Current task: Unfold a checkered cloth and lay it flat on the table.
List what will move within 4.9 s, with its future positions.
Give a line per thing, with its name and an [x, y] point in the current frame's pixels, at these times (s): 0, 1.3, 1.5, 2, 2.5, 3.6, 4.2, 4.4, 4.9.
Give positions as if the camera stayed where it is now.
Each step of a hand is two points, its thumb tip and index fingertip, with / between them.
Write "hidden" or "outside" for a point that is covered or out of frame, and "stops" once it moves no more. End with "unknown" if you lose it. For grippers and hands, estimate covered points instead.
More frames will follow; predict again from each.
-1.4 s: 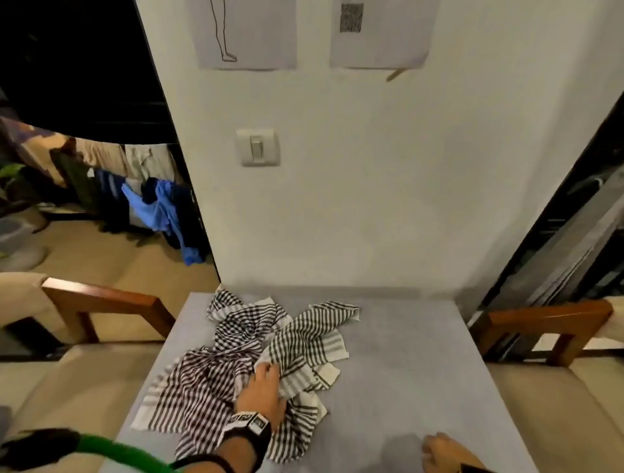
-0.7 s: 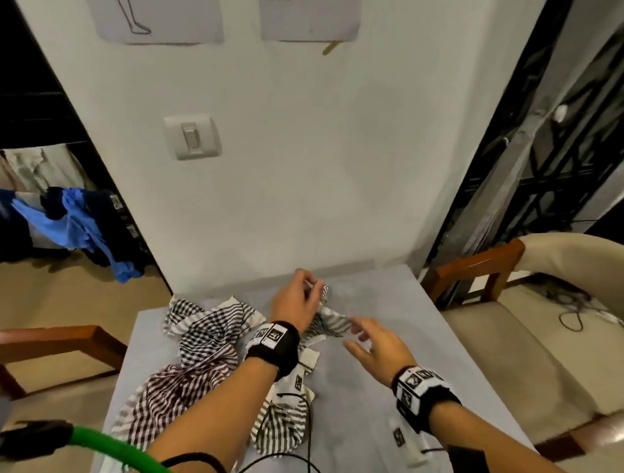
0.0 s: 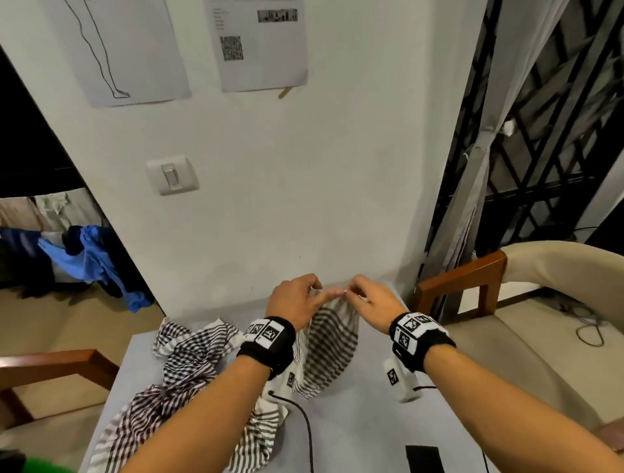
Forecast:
black-and-white checkered cloth: [326, 343] [381, 296] [367, 292] [358, 297] [361, 295] [357, 327] [370, 388] [371, 387] [361, 382]
left hand: [343, 290]/[318, 299] [339, 261]/[336, 242] [347, 231]/[338, 180] [346, 198]/[349, 201] [294, 236]/[295, 237] [318, 365]/[313, 371] outside [337, 425]/[326, 435] [338, 337]/[326, 324]
right hand: [345, 294]/[346, 294] [368, 225]/[362, 230] [351, 226]/[348, 229] [365, 252]/[382, 258] [388, 269]/[412, 259] [429, 346]/[427, 347] [456, 442]/[465, 423] [428, 390]/[436, 395] [347, 339]/[346, 317]

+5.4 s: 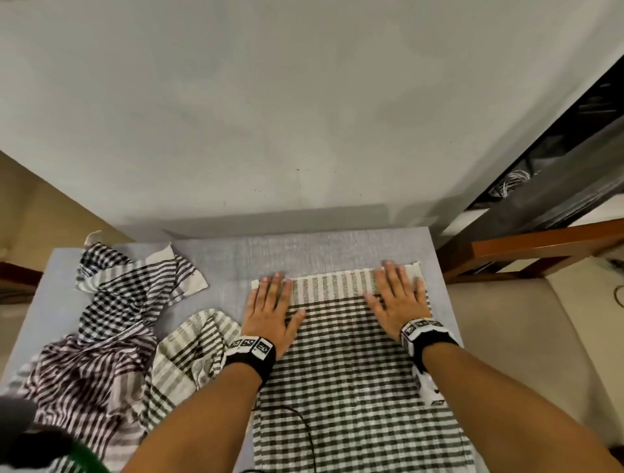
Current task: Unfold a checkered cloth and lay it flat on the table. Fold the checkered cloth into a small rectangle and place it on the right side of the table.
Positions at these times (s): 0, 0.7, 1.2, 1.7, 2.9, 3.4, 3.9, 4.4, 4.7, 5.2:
black-and-white checkered cloth: [351, 375] [351, 386] [349, 379] [352, 386] [354, 406] [354, 401] [355, 386] [357, 376] [362, 393] [370, 459]
left hand: [300, 311]/[287, 279] [295, 342]/[282, 311] [339, 403]/[326, 366] [329, 452]/[309, 408] outside [294, 339]/[290, 314] [274, 296]/[273, 277] [274, 278]/[266, 272] [263, 299]/[260, 296] outside/[259, 462]
right hand: [370, 295]/[379, 267] [374, 333]/[383, 301] [348, 398]/[353, 355] [371, 448]/[378, 396] outside [423, 341]/[410, 313] [411, 279]/[408, 262] [443, 270]/[434, 264] [469, 294]/[459, 289] outside/[506, 453]

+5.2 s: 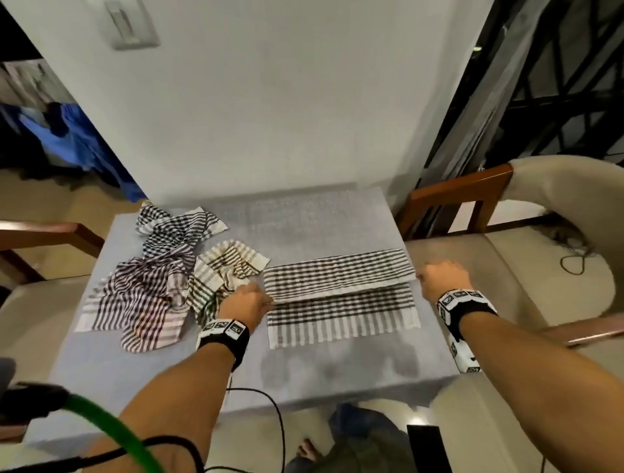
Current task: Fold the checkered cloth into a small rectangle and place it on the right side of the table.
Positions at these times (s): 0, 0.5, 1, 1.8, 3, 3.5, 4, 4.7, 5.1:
left hand: [271, 306]/[270, 304] [270, 348]/[273, 338] [259, 259]/[264, 265] [271, 324]/[270, 318] [285, 352]/[281, 338] [297, 354]/[299, 348] [298, 350]/[297, 345] [296, 349]/[298, 343] [296, 359]/[299, 346]
right hand: [429, 279]/[422, 276] [431, 330]/[425, 331] [419, 244]/[419, 248] [417, 315]/[415, 318] [397, 339]/[397, 331] [391, 346]/[386, 339] [395, 346]/[384, 333] [386, 340]/[380, 331] [394, 352]/[385, 339]

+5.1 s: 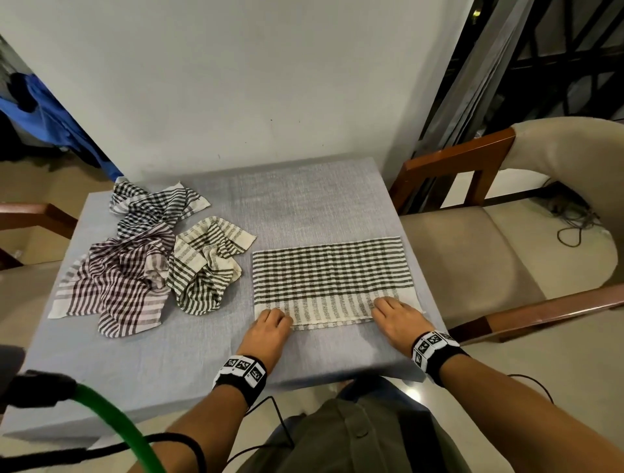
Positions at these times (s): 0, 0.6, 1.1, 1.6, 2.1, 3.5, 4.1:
left hand: [285, 340]/[287, 327] [280, 337]/[283, 329] [276, 353]/[283, 334] [310, 324]/[309, 322] [295, 343]/[303, 330] [298, 320]/[286, 297] [305, 283]/[292, 267]
right hand: [387, 330]/[378, 317] [389, 331]/[376, 316] [392, 343]/[380, 322] [354, 329]/[354, 323] [369, 336]/[356, 321] [368, 308]/[376, 279] [346, 274]/[349, 249]

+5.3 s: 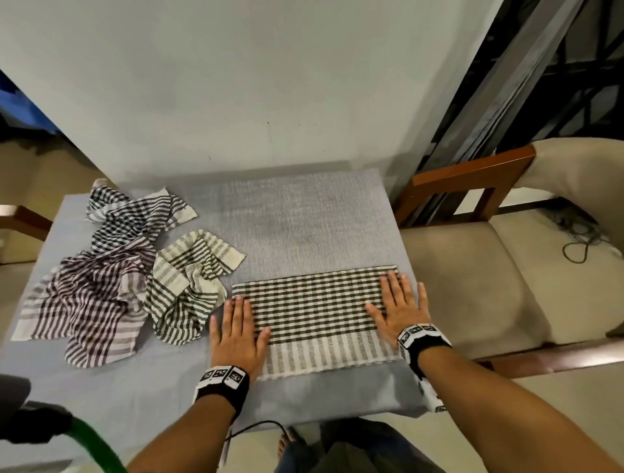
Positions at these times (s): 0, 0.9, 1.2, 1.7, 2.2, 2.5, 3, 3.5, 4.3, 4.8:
black-and-white checkered cloth: [318, 320] [316, 322] [317, 324] [320, 323] [302, 321] [287, 312] [276, 319] [269, 321] stops
left hand: [262, 327]/[242, 305] [285, 371]/[272, 339] [341, 386]/[333, 345] [349, 399]/[335, 358] [315, 327]/[315, 330] [292, 308]/[277, 327] [252, 310]/[247, 304] [238, 305]/[235, 300] [233, 303]/[229, 304] [230, 303]/[225, 305]
right hand: [370, 303]/[386, 276] [390, 344]/[417, 320] [397, 336]/[414, 327] [397, 333]/[403, 335] [330, 323]/[336, 318] [281, 349]/[278, 328] [263, 362]/[260, 344] [243, 377]/[237, 358] [236, 384]/[236, 370] [230, 384]/[237, 371]

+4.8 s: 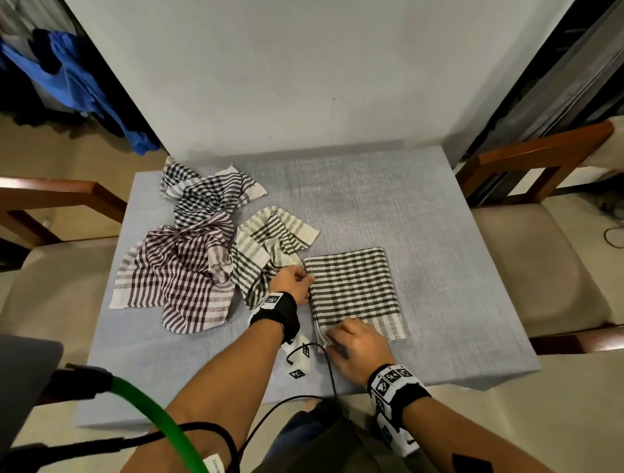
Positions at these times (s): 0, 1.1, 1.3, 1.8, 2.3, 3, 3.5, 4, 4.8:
black-and-white checkered cloth: [354, 295] [354, 295] [353, 294] [350, 295] [349, 296] [349, 297] [348, 296] [351, 297] [357, 336]
left hand: [312, 276]/[307, 279] [313, 276]/[306, 278] [313, 276]/[307, 278] [340, 290]/[331, 266] [338, 310]/[322, 280] [338, 288]/[321, 260] [334, 313]/[319, 287] [354, 349]/[332, 319] [326, 435]/[338, 389]
right hand: [326, 350]/[328, 339] [325, 348]/[327, 346] [322, 352]/[324, 350] [361, 319]/[368, 291] [365, 315]/[377, 287] [361, 275]/[379, 250] [366, 311]/[383, 285] [373, 346]/[384, 318] [424, 419]/[391, 373]

